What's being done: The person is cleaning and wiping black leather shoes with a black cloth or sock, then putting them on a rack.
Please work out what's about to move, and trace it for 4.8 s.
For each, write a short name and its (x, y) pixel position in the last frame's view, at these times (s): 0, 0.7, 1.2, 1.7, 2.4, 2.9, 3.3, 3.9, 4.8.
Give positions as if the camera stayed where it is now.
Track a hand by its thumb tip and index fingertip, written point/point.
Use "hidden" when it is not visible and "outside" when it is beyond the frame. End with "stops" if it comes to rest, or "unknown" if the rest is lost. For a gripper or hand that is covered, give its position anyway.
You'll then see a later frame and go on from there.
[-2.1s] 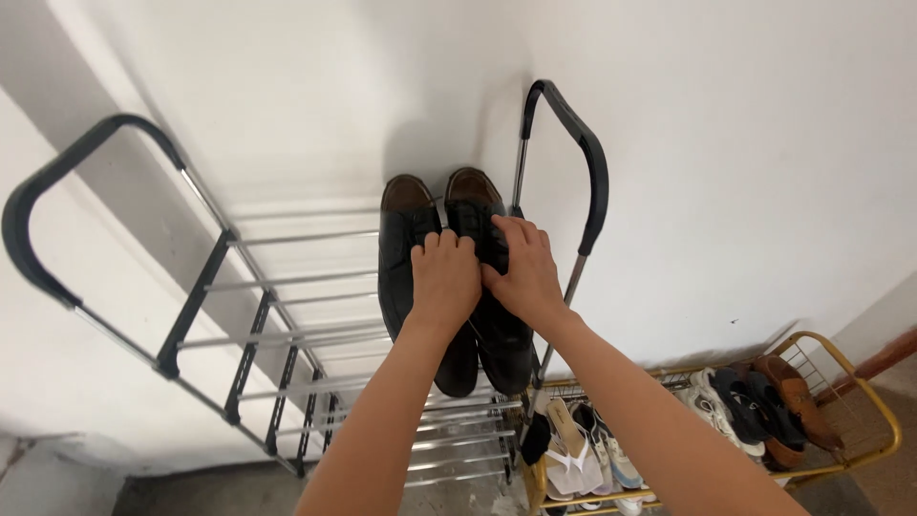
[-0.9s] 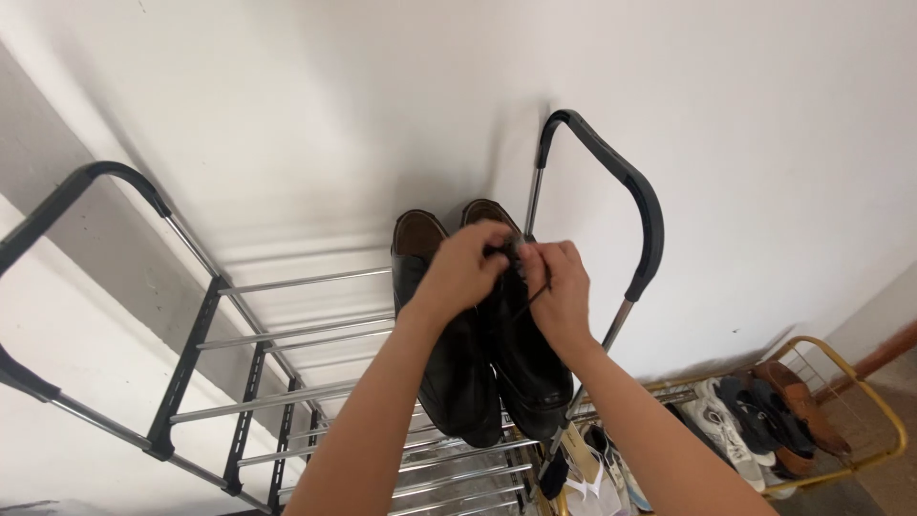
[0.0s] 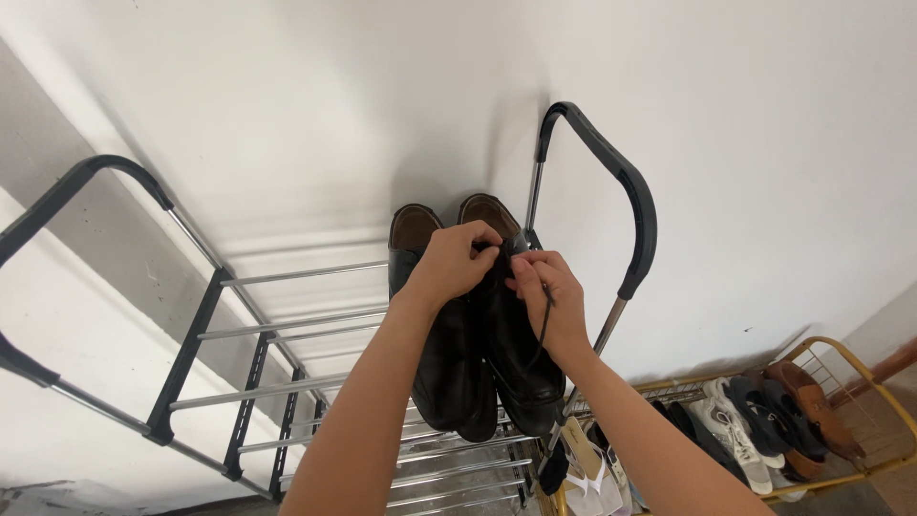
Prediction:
black leather lace-up shoe: (510, 304) (503, 299) (508, 296) (509, 300) (514, 295) (523, 327) (521, 300) stops
left hand: (496, 251)/(496, 242) (489, 245)/(490, 242) (495, 244)/(491, 236) (500, 239)/(504, 213) (507, 222)/(502, 209) (509, 316)/(553, 322) (512, 229)/(486, 240) (486, 227)/(469, 226) (506, 200)/(513, 195)
right hand: (518, 264)/(511, 277) (516, 269)/(502, 265) (534, 264)/(527, 238) (513, 251)/(511, 228) (543, 201)/(548, 160) (509, 268)/(510, 243) (520, 245)/(518, 245) (535, 234)/(543, 221) (535, 210)/(522, 198)

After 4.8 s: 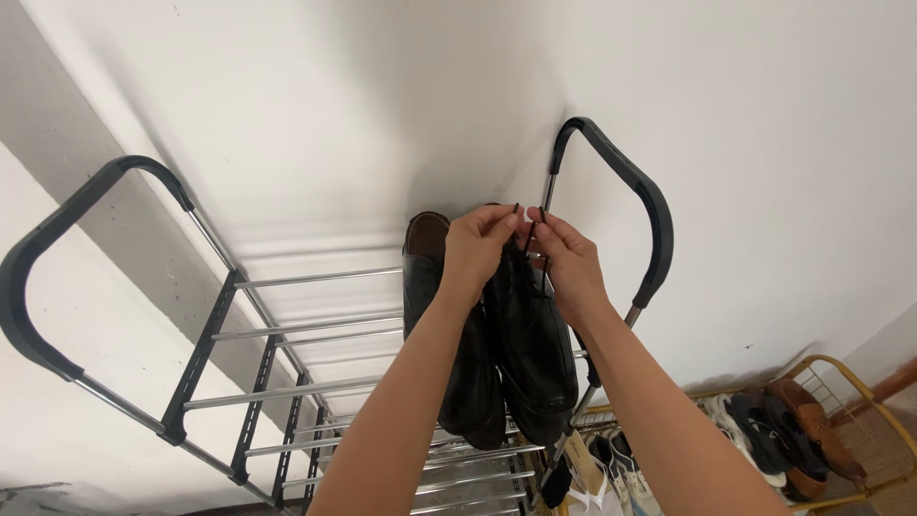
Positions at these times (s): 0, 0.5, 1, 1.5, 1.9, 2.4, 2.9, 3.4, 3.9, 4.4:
left hand: (513, 215)/(520, 210) (512, 235)/(521, 211) (514, 247)/(510, 213) (506, 250)/(503, 224) (497, 272)/(502, 249) (491, 267)/(484, 250) (476, 181)/(491, 197) (425, 173)/(436, 196) (495, 234)/(472, 205) (496, 222)/(495, 246)
right hand: (541, 225)/(528, 213) (525, 232)/(526, 230) (529, 221)/(525, 221) (526, 256)/(527, 248) (557, 216)/(538, 228) (535, 221)/(532, 259) (531, 265)/(531, 269) (594, 224)/(578, 244) (543, 239)/(569, 217) (527, 246)/(524, 255)

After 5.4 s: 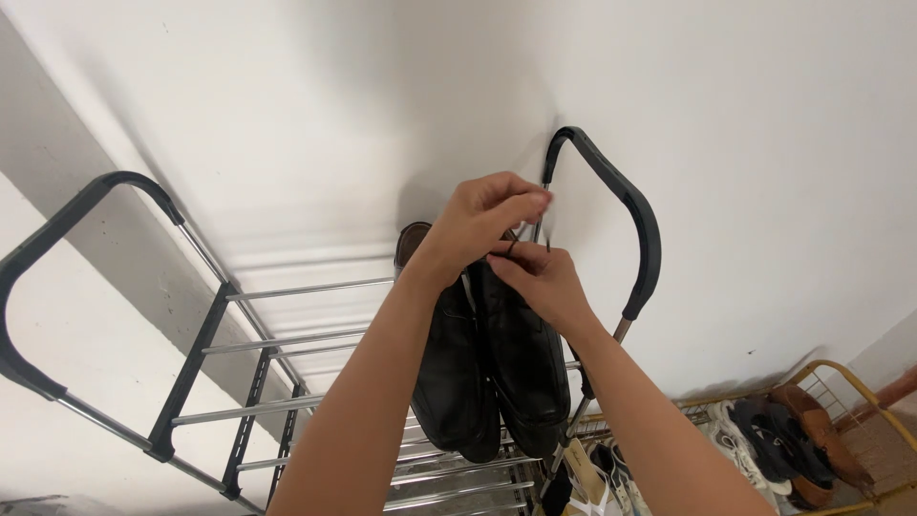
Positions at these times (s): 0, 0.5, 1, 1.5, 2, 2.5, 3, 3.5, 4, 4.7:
left hand: (522, 201)/(528, 204) (494, 213)/(501, 249) (497, 262)/(498, 276) (481, 262)/(478, 272) (472, 237)/(489, 226) (519, 266)/(509, 294) (512, 256)/(516, 240) (509, 264)/(486, 242) (500, 258)/(487, 237) (490, 251)/(494, 245)
right hand: (497, 262)/(489, 252) (505, 263)/(494, 250) (522, 303)/(509, 295) (525, 301)/(508, 303) (537, 254)/(546, 247) (521, 251)/(522, 242) (526, 249)/(523, 243) (521, 239)/(517, 238) (518, 265)/(517, 253) (511, 257)/(510, 246)

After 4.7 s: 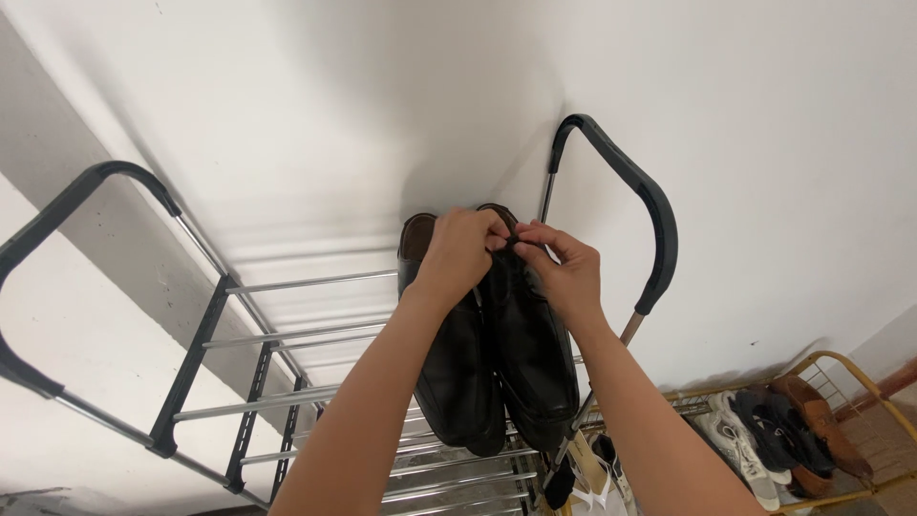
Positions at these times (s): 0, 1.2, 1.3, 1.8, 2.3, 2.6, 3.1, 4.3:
black leather lace-up shoe: (527, 315) (531, 313) (528, 318) (513, 307) stops
left hand: (499, 243)/(502, 237) (501, 274)/(515, 231) (511, 282)/(535, 251) (522, 373)/(522, 326) (471, 323)/(439, 274) (482, 359)/(463, 302) (546, 494)/(563, 447) (650, 510)/(647, 498)
right hand: (521, 249)/(520, 238) (543, 255)/(543, 242) (541, 269)/(541, 251) (529, 336)/(531, 323) (489, 322)/(498, 274) (531, 340)/(529, 312) (623, 422)/(604, 414) (762, 483)/(753, 472)

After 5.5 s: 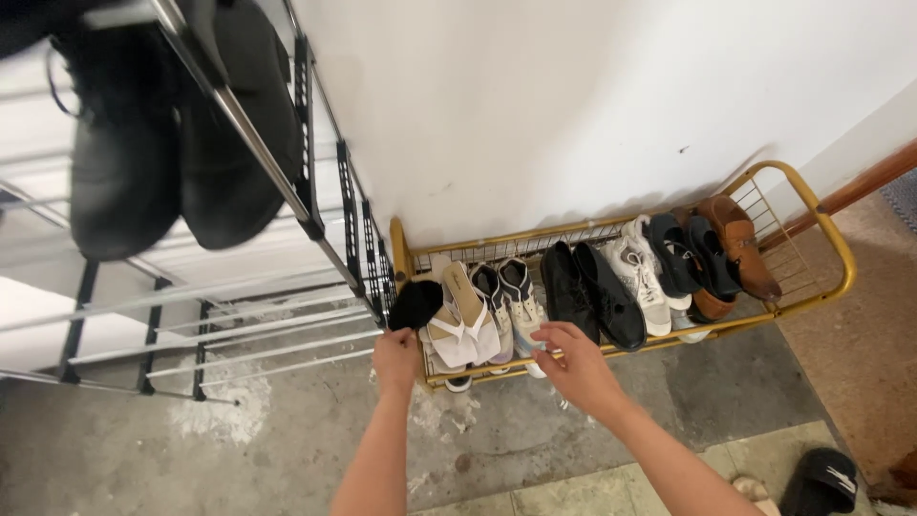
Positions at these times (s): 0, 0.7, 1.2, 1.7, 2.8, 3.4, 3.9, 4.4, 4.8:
black cloth: (414, 307) (510, 367) (571, 368) (586, 380) outside outside outside outside outside
left hand: (410, 335)/(407, 332) (522, 310)/(505, 286) (627, 331)/(589, 302) (633, 366)/(618, 355) outside outside outside outside outside
right hand: (536, 353)/(534, 337) (564, 369)/(565, 333) (641, 351)/(617, 333) (675, 413)/(670, 374) outside outside outside outside outside

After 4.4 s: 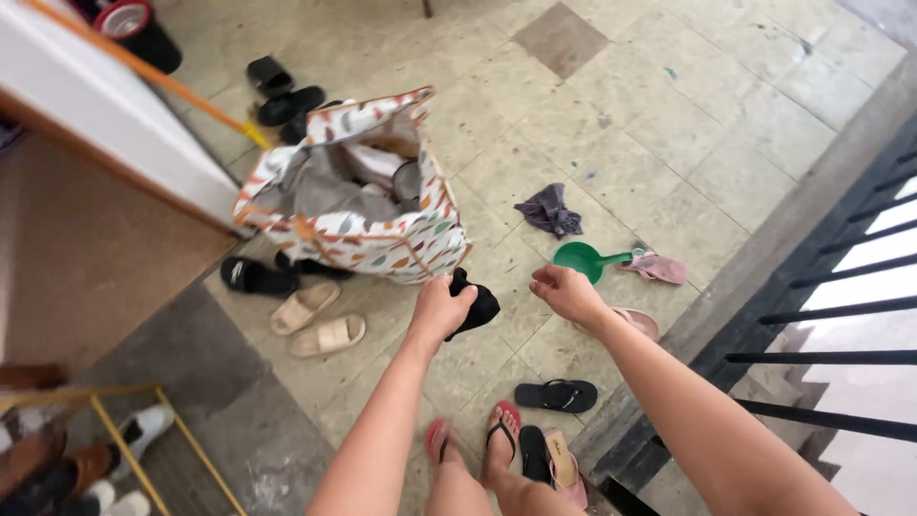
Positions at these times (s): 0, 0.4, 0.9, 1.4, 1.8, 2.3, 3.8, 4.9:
black cloth: (473, 304) (492, 285) (518, 270) (528, 261) (505, 269) (461, 284) outside outside
green plastic water dipper: (579, 262) (579, 262) (579, 262) (574, 287) (571, 284) (548, 279) (272, 491) outside
left hand: (473, 287)/(458, 286) (490, 274)/(475, 271) (517, 262)/(504, 263) (529, 253)/(523, 250) (507, 255)/(495, 256) (461, 274)/(452, 275) outside outside
right hand: (532, 286)/(537, 278) (551, 286)/(554, 283) (564, 304)/(569, 302) (576, 312)/(573, 314) (570, 311)/(576, 306) (558, 311)/(566, 301) (329, 438)/(323, 411) (342, 473)/(337, 464)

